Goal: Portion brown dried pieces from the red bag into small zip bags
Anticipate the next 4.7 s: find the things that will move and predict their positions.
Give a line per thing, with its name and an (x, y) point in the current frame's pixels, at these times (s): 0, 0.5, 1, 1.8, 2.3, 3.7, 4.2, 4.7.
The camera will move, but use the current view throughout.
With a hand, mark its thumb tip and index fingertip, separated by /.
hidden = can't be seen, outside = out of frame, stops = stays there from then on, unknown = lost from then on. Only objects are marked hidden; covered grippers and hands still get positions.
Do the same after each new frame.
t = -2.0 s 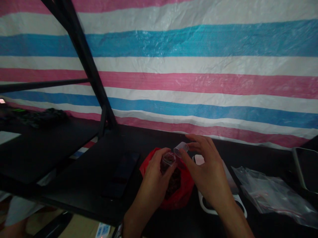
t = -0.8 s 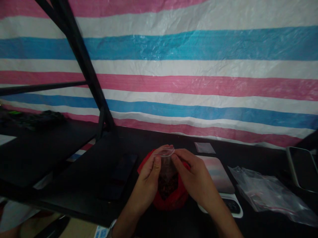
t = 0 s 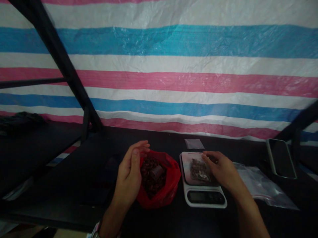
small clear zip bag: (200, 169) (199, 169) (199, 169) (184, 157) (172, 165) (175, 164) stops
left hand: (137, 145)/(145, 143) (126, 148)/(135, 143) (125, 149)/(135, 145) (166, 155)/(166, 146) (169, 151)/(170, 154) (175, 154)/(174, 154) (177, 155)/(176, 156) (178, 155)/(177, 156)
right hand: (203, 154)/(202, 155) (213, 148)/(208, 149) (205, 149)/(202, 150) (192, 153)/(191, 158) (181, 158)/(184, 146) (179, 154)/(183, 142) (180, 155)/(186, 143) (179, 155)/(186, 146)

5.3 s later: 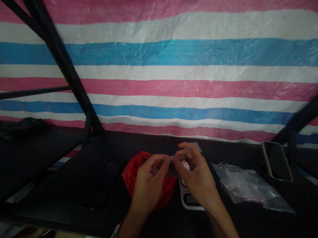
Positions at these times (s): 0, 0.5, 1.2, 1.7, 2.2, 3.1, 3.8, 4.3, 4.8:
small clear zip bag: (172, 166) (168, 166) (173, 140) (159, 149) stops
small clear zip bag: (197, 146) (197, 146) (197, 146) (197, 146) (171, 142) (125, 152) (110, 184) (105, 179) (114, 210)
small clear plastic cup: hidden hidden (155, 174) (155, 174) (155, 174) hidden (155, 168) (147, 175) (160, 175)
left hand: (172, 158)/(171, 159) (165, 161)/(167, 162) (167, 136)/(168, 138) (184, 169)/(193, 169) (178, 189)/(188, 191) (168, 164)/(165, 147) (138, 188)/(141, 186) (136, 169)/(143, 168) (139, 212)/(143, 205)
right hand: (173, 159)/(179, 147) (170, 160)/(174, 147) (221, 140)/(222, 139) (207, 144)/(204, 143) (183, 145)/(181, 143) (164, 146)/(171, 143) (154, 168)/(152, 166) (149, 179)/(143, 178) (161, 177)/(155, 177)

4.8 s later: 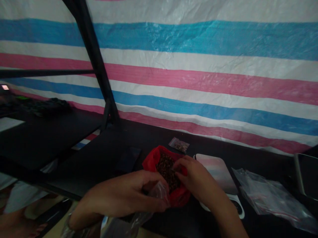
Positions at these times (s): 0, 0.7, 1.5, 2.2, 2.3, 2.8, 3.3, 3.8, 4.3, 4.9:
small clear zip bag: (153, 202) (154, 180) (163, 163) (145, 173) (146, 177) (154, 169) (159, 161) (160, 159) (152, 177) (153, 169)
small clear plastic cup: (178, 170) (175, 173) (175, 150) (175, 161) (173, 162) (172, 170) (178, 153) (170, 147) (173, 167) (174, 170)
left hand: (168, 205)/(168, 198) (169, 172)/(172, 169) (175, 165)/(173, 151) (160, 158)/(158, 159) (163, 164)/(159, 169) (166, 159)/(164, 162) (171, 167)/(171, 155) (174, 161)/(176, 148) (166, 169)/(162, 174) (164, 159)/(164, 161)
right hand: (179, 172)/(172, 171) (169, 180)/(163, 178) (178, 157)/(176, 146) (175, 162)/(172, 159) (174, 163)/(170, 160) (165, 172)/(160, 173) (180, 152)/(178, 149) (176, 153)/(171, 141) (172, 170)/(168, 167) (166, 172)/(163, 175)

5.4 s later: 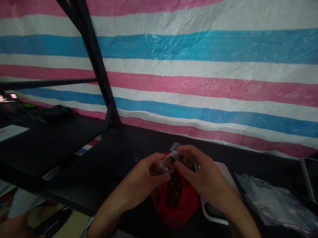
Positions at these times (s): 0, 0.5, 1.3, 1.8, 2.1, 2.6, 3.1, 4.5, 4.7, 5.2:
small clear zip bag: (161, 168) (158, 163) (161, 158) (168, 213) (159, 207) (160, 202) (163, 167) (170, 167) (170, 167) (159, 158)
small clear plastic cup: (172, 157) (168, 150) (187, 147) (175, 169) (177, 174) (182, 182) (182, 167) (176, 155) (175, 157) (184, 156)
left hand: (174, 176)/(175, 164) (171, 166)/(175, 155) (165, 160)/(163, 141) (171, 211)/(172, 225) (171, 189)/(174, 198) (172, 185)/(174, 190) (171, 165)/(168, 152) (189, 167)/(180, 152) (190, 168)/(180, 152) (174, 157)/(163, 144)
right hand: (177, 162)/(174, 153) (173, 159)/(171, 145) (190, 153)/(190, 143) (178, 172)/(170, 167) (181, 179)/(173, 175) (178, 187)/(173, 188) (187, 164)/(183, 159) (183, 162)/(180, 148) (183, 164)/(178, 150) (187, 160)/(184, 150)

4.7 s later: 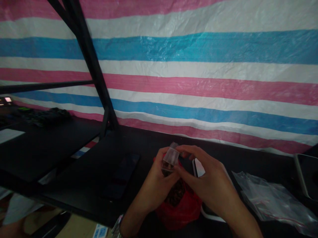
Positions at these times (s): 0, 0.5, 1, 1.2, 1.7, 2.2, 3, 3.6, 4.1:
small clear zip bag: (167, 167) (156, 159) (157, 158) (171, 163) (176, 161) (180, 164) (212, 177) stops
small clear plastic cup: (171, 157) (181, 156) (177, 175) stops
left hand: (186, 167)/(176, 151) (171, 156)/(160, 145) (173, 155)/(162, 143) (185, 162)/(176, 145) (169, 150)/(169, 151) (176, 151)/(178, 159) (163, 147)/(166, 149) (145, 142)/(149, 147) (136, 143)/(142, 145)
right hand: (180, 164)/(174, 150) (183, 159)/(181, 150) (180, 161)/(173, 157) (175, 169)/(164, 161) (181, 153)/(179, 153) (187, 151)/(185, 156) (219, 161)/(217, 167) (227, 158)/(221, 160) (223, 158)/(218, 158)

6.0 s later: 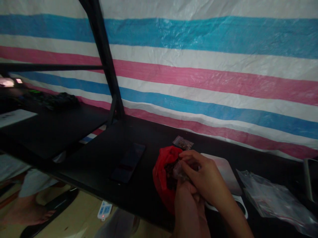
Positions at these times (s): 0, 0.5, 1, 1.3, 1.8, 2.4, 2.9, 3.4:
small clear zip bag: (182, 173) (181, 171) (187, 176) (197, 171) (216, 170) (216, 170) (216, 170) (223, 164)
right hand: (182, 162)/(177, 158) (183, 163)/(176, 157) (190, 163)/(184, 156) (211, 163)/(207, 153) (233, 159)/(229, 155) (235, 158)/(229, 156) (230, 158)/(226, 158) (230, 156)/(230, 147)

